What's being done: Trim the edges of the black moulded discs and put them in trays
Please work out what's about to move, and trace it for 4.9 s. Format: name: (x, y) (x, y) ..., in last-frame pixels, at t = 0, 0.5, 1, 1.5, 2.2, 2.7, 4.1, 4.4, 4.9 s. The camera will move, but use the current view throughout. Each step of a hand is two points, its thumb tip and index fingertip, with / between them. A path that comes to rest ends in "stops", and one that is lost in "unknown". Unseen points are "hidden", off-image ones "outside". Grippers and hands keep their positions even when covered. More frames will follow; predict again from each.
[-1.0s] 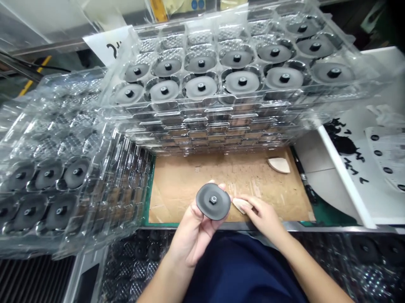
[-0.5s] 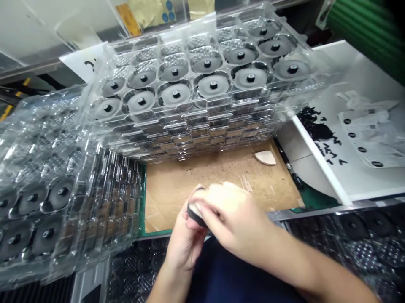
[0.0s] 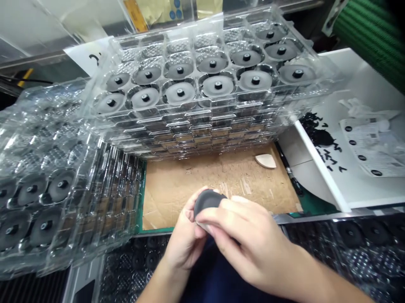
black moulded disc: (208, 205) (202, 213) (208, 223) (197, 208) (198, 205) (204, 223) (208, 227) (194, 207) (199, 211)
white wedge-shaped sponge: (204, 226) (236, 172) (231, 178) (225, 185) (201, 213) hidden hidden (225, 213) (202, 226)
left hand: (208, 228)/(209, 191) (186, 221)/(205, 192) (192, 219)/(213, 201) (189, 215)/(197, 190) (200, 207)/(201, 190) (206, 218)/(210, 196) (201, 219)/(215, 204) (177, 215)/(194, 191) (204, 214)/(201, 189)
right hand: (218, 226)/(203, 224) (233, 173)/(224, 168) (227, 200)/(210, 197) (224, 186)/(215, 184) (198, 209)/(185, 206) (215, 209)/(198, 218) (211, 208)/(190, 213) (226, 205)/(220, 206) (197, 222)/(182, 222)

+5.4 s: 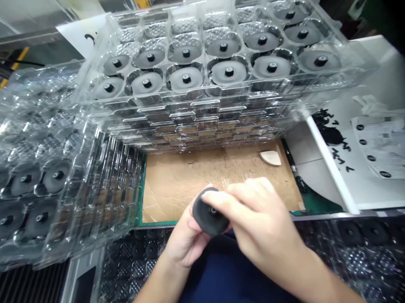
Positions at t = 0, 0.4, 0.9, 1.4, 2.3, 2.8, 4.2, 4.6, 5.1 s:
black moulded disc: (211, 211) (208, 227) (204, 210) (201, 210) (204, 213) (206, 235) (209, 223) (219, 231) (237, 217)
white wedge-shaped sponge: (220, 210) (228, 201) (235, 194) (231, 189) (223, 219) hidden (225, 185) stops
left hand: (211, 216)/(213, 189) (208, 217)/(218, 197) (190, 217)/(209, 189) (184, 216)/(205, 192) (202, 220)/(203, 188) (201, 226)/(215, 207) (224, 242)/(191, 180) (233, 258)/(208, 181) (249, 248)/(220, 176)
right hand: (228, 205)/(209, 204) (215, 209)/(189, 219) (234, 193)/(229, 188) (233, 189)/(225, 186) (221, 219)/(206, 217) (212, 210)/(190, 219) (220, 232)/(216, 223) (230, 244)/(230, 235) (251, 224)/(258, 225)

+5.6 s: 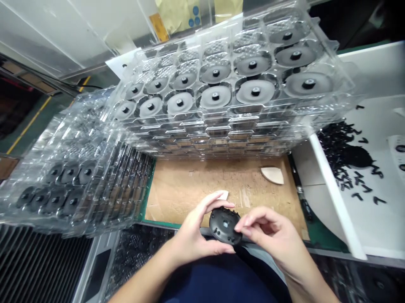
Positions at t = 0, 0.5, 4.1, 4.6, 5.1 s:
black moulded disc: (225, 225) (232, 243) hidden hidden (208, 259)
left hand: (233, 260)/(222, 194) (245, 283)/(239, 202) unknown
right hand: (239, 231)/(243, 230) (243, 254)/(256, 260) unknown

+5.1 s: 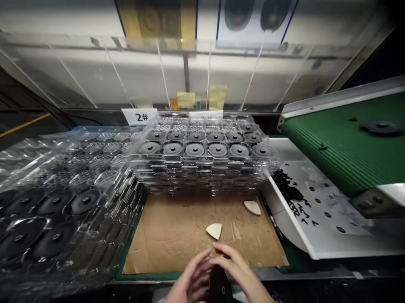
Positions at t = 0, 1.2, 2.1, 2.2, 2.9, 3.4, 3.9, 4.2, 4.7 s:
black moulded disc: (220, 284) (198, 239) (203, 238) (205, 243) (202, 234) (196, 229) (202, 228) (195, 234) (195, 232)
white wedge-shaped sponge: (215, 231) (187, 223) (216, 236) (216, 236) (215, 235) (217, 230) (213, 210) (193, 211) (202, 238)
right hand: (218, 286)/(207, 264) (199, 224)/(192, 214) (220, 240)/(208, 236) (217, 232)/(204, 232) (220, 228)/(213, 225) (217, 230)/(215, 225) (216, 214)/(209, 208) (200, 222)/(190, 219) (200, 227)/(189, 226)

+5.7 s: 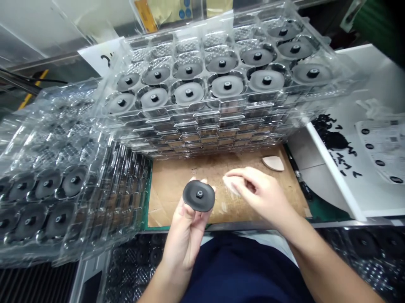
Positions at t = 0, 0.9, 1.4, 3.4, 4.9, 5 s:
black moulded disc: (199, 195) (203, 196) (206, 192) (221, 229) hidden (214, 217)
white wedge-shaped sponge: (232, 183) (208, 211) (204, 196) (239, 179) (183, 239) (198, 224)
left hand: (190, 200)/(190, 179) (205, 201)/(200, 179) (208, 202)/(204, 178) (213, 242)/(230, 205) unknown
right hand: (231, 188)/(224, 187) (218, 209)/(203, 206) (218, 203)/(203, 199) (238, 184)/(226, 176) (199, 222)/(188, 235) (216, 193)/(200, 198)

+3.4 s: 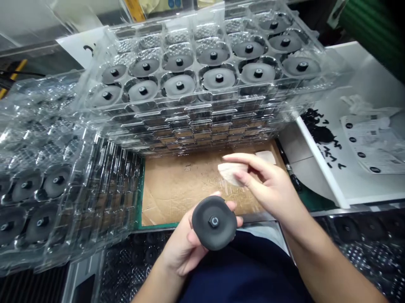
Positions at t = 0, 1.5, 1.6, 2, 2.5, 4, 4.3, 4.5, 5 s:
black moulded disc: (215, 222) hidden (207, 211) (200, 202) (193, 209) (208, 224) (200, 215) (186, 198) (190, 193)
white wedge-shaped sponge: (232, 173) (174, 233) (191, 219) (220, 193) (186, 189) hidden hidden (214, 188) (182, 198)
right hand: (230, 178)/(218, 170) (191, 216)/(180, 230) (208, 187)/(192, 193) (221, 193)/(214, 192) (196, 200)/(185, 195) (205, 201)/(187, 212) (198, 191)/(183, 198) (216, 186)/(208, 185) (194, 200)/(181, 194)

